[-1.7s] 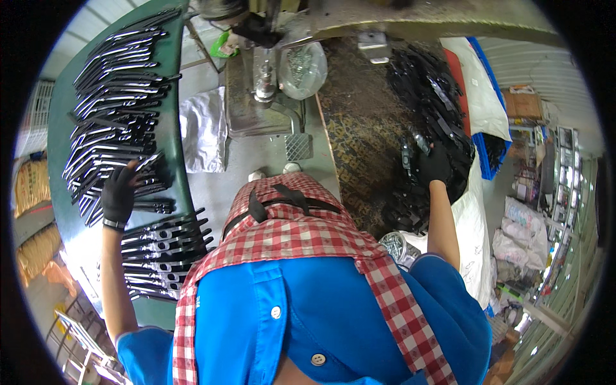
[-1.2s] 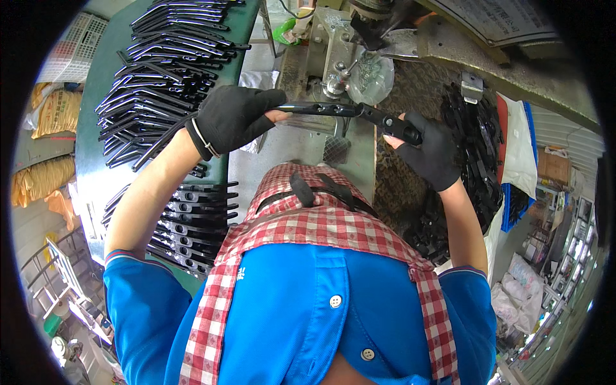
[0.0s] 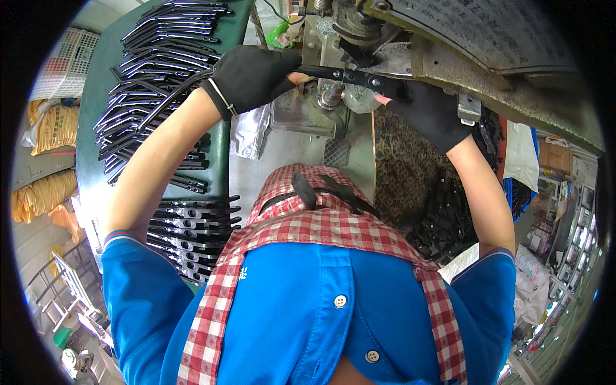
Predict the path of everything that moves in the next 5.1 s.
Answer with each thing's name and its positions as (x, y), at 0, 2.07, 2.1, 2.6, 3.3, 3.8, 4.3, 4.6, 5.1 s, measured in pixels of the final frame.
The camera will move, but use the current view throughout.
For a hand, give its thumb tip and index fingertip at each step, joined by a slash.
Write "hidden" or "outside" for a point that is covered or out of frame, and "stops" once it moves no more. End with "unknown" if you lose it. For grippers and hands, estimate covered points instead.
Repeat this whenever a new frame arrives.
bent black metal handle tube: (248, 69) (148, 206) (147, 213) (151, 206) (158, 198) hidden hidden hidden hidden
black metal tool jaw: (387, 87) (212, 203) (211, 207) (207, 202) (206, 201) hidden hidden hidden hidden
bent black metal handle tube: hidden hidden hidden hidden hidden hidden (116, 182) (106, 176) (118, 150)
bunch of black metal tool jaws: (475, 132) (475, 132) (475, 132) (475, 132) (475, 132) (485, 128) (465, 117) (462, 123) (452, 128)
left hand: (302, 79)/(285, 67) (164, 204)/(166, 198) (161, 213)/(164, 206) (156, 205)/(152, 195) (161, 186)/(160, 177) (136, 175)/(136, 171) (105, 199)/(106, 188) (101, 195)/(99, 185) (119, 147)/(119, 136)
right hand: (379, 100)/(391, 78) (362, 84)/(370, 84) (362, 83)/(370, 83) (368, 65)/(364, 59) (363, 83)/(363, 82) (485, 110)/(490, 109) (487, 114)/(495, 114) (474, 114)/(481, 112) (453, 128)/(454, 125)

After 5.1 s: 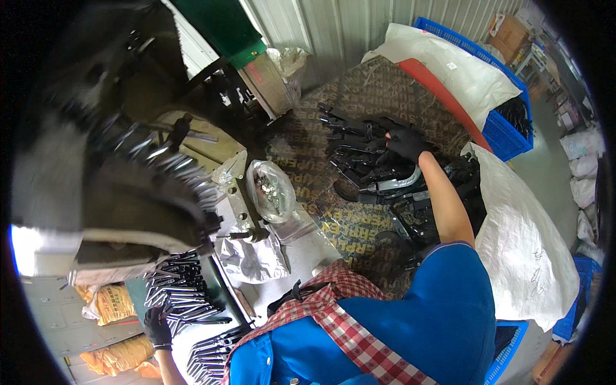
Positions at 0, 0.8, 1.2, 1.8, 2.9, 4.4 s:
bent black metal handle tube: (162, 316) (195, 298) (189, 303) (199, 299) (181, 267) (175, 262)
black metal tool jaw: hidden (319, 194) (298, 204) (285, 227) (266, 195) (250, 210)
bunch of black metal tool jaws: (375, 154) (306, 211) stops
left hand: (161, 314)/(158, 308) (220, 286)/(213, 273) (211, 291)/(209, 281) (222, 287)/(219, 284) (204, 249)/(202, 245) (186, 252)/(183, 254)
right hand: (388, 145)/(389, 140) (305, 193)/(291, 192) (276, 209)/(271, 205) (262, 227)/(265, 237) (249, 196)/(253, 201) (260, 237)/(277, 232)

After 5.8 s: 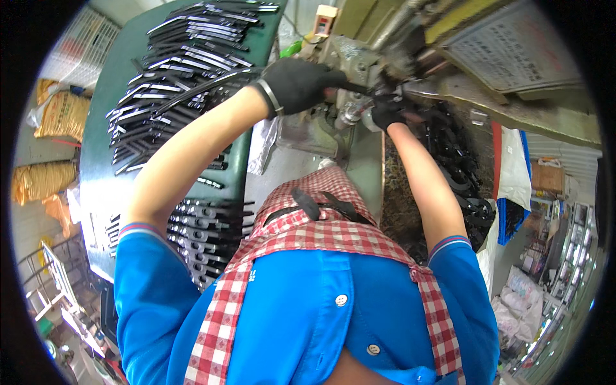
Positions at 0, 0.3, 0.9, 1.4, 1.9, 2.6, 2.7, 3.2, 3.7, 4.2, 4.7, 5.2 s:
bent black metal handle tube: (284, 77) (196, 141) (159, 192) (170, 190) (170, 190) hidden hidden hidden hidden hidden hidden hidden
black metal tool jaw: (397, 102) (325, 136) (219, 198) stops
bent black metal handle tube: hidden hidden hidden hidden (175, 145) (267, 132) (265, 130) (275, 117) (286, 69) (285, 68) (279, 75) (255, 94)
black metal tool jaw: hidden hidden hidden hidden (442, 171) (393, 154) (390, 154) (389, 133) (397, 100) (392, 106) (397, 111) (386, 98)
left hand: (329, 94)/(345, 78) (238, 143)/(245, 133) (178, 191)/(178, 183) (169, 174)/(170, 160) (179, 146)/(187, 132) (299, 145)/(283, 133) (299, 144)/(279, 131) (307, 129)/(289, 119) (320, 83)/(311, 71) (327, 86)/(318, 73) (310, 91)/(312, 77) (309, 101)/(318, 85)
right hand: (375, 107)/(376, 101) (366, 106)/(370, 106) (385, 95)/(384, 97) (374, 90)/(374, 86) (436, 172)/(444, 161) (399, 158)/(397, 146) (394, 157)/(394, 147) (394, 132)/(400, 137) (401, 103)/(398, 90) (393, 97)/(402, 112) (366, 135)/(365, 132) (367, 107)/(369, 102)

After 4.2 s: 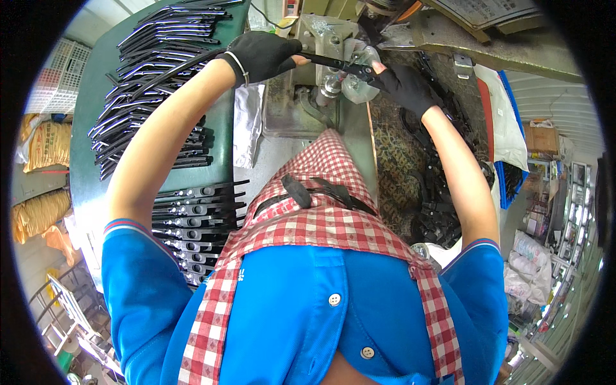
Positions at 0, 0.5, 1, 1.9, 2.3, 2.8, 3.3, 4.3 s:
bent black metal handle tube: (255, 51) (250, 59) (227, 81) (153, 203) hidden hidden hidden hidden
black metal tool jaw: (373, 75) (379, 79) (365, 65) (211, 191) stops
bent black metal handle tube: hidden hidden hidden hidden (157, 179) (175, 155) (243, 112) (255, 121)
black metal tool jaw: hidden hidden hidden hidden hidden (444, 107) (394, 96) (365, 108)
left hand: (302, 63)/(291, 52) (285, 71)/(285, 57) (284, 79)/(291, 63) (170, 178)/(166, 166) (167, 184)/(167, 170) (194, 153)/(194, 135) (270, 115)/(274, 97) (302, 122)/(280, 120)
right hand: (372, 65)/(384, 81) (350, 109)/(349, 106) (349, 83)/(351, 78) (363, 61)/(360, 61) (369, 77)/(372, 71) (444, 112)/(452, 112) (395, 107)/(394, 89) (362, 123)/(374, 103)

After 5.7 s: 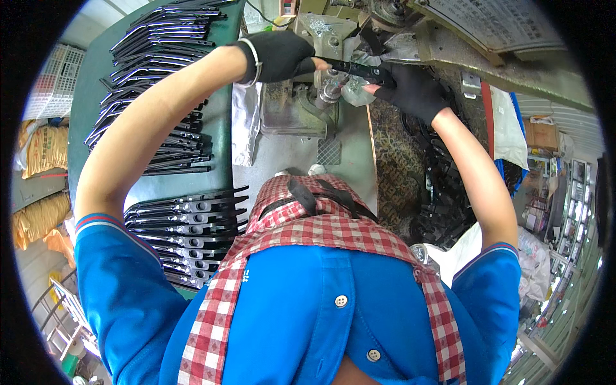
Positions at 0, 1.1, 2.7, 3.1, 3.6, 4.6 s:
bent black metal handle tube: (274, 58) (254, 60) (152, 204) hidden hidden hidden
black metal tool jaw: (379, 76) (384, 77) (209, 197) stops
bent black metal handle tube: hidden hidden (149, 177) (173, 169) (234, 122) (240, 134)
black metal tool jaw: hidden hidden (416, 105) (433, 110) (394, 104) (374, 131)
left hand: (325, 70)/(301, 64) (305, 72)/(311, 53) (167, 184)/(165, 169) (189, 166)/(188, 151) (255, 128)/(251, 112) (287, 138)/(263, 130)
right hand: (366, 91)/(381, 80) (358, 81)/(360, 75) (401, 104)/(405, 98) (426, 110)/(435, 113) (405, 107)/(397, 118) (376, 125)/(385, 134)

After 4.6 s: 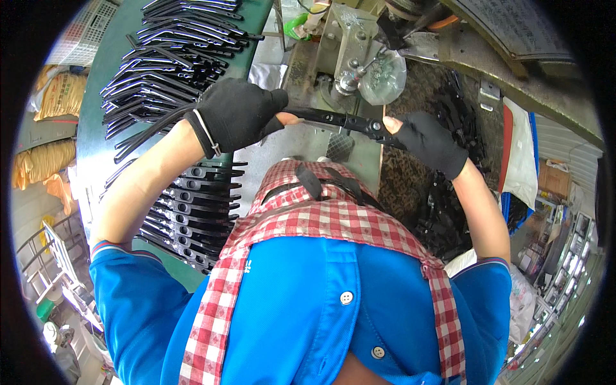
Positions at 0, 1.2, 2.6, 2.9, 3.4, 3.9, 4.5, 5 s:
bent black metal handle tube: (245, 108) (282, 36) (270, 41) (264, 43) (196, 96) (154, 151) (159, 155) hidden
black metal tool jaw: (383, 131) (409, 78) (399, 85) (399, 85) (330, 101) (214, 156) stops
bent black metal handle tube: hidden (171, 135) (171, 135) (171, 135) (171, 135) (171, 135) (162, 137) (154, 123)
left hand: (291, 119)/(270, 108) (331, 49)/(320, 38) (308, 57)/(306, 46) (309, 62)/(307, 42) (235, 103)/(238, 94) (168, 152)/(173, 139) (167, 144)/(174, 129) (157, 128)/(164, 117)
right hand: (386, 125)/(395, 137) (415, 81)/(411, 65) (367, 119)/(368, 116) (374, 94)/(375, 87) (374, 80)/(381, 79) (378, 76)/(381, 75) (374, 61)/(368, 59) (449, 142)/(453, 135)

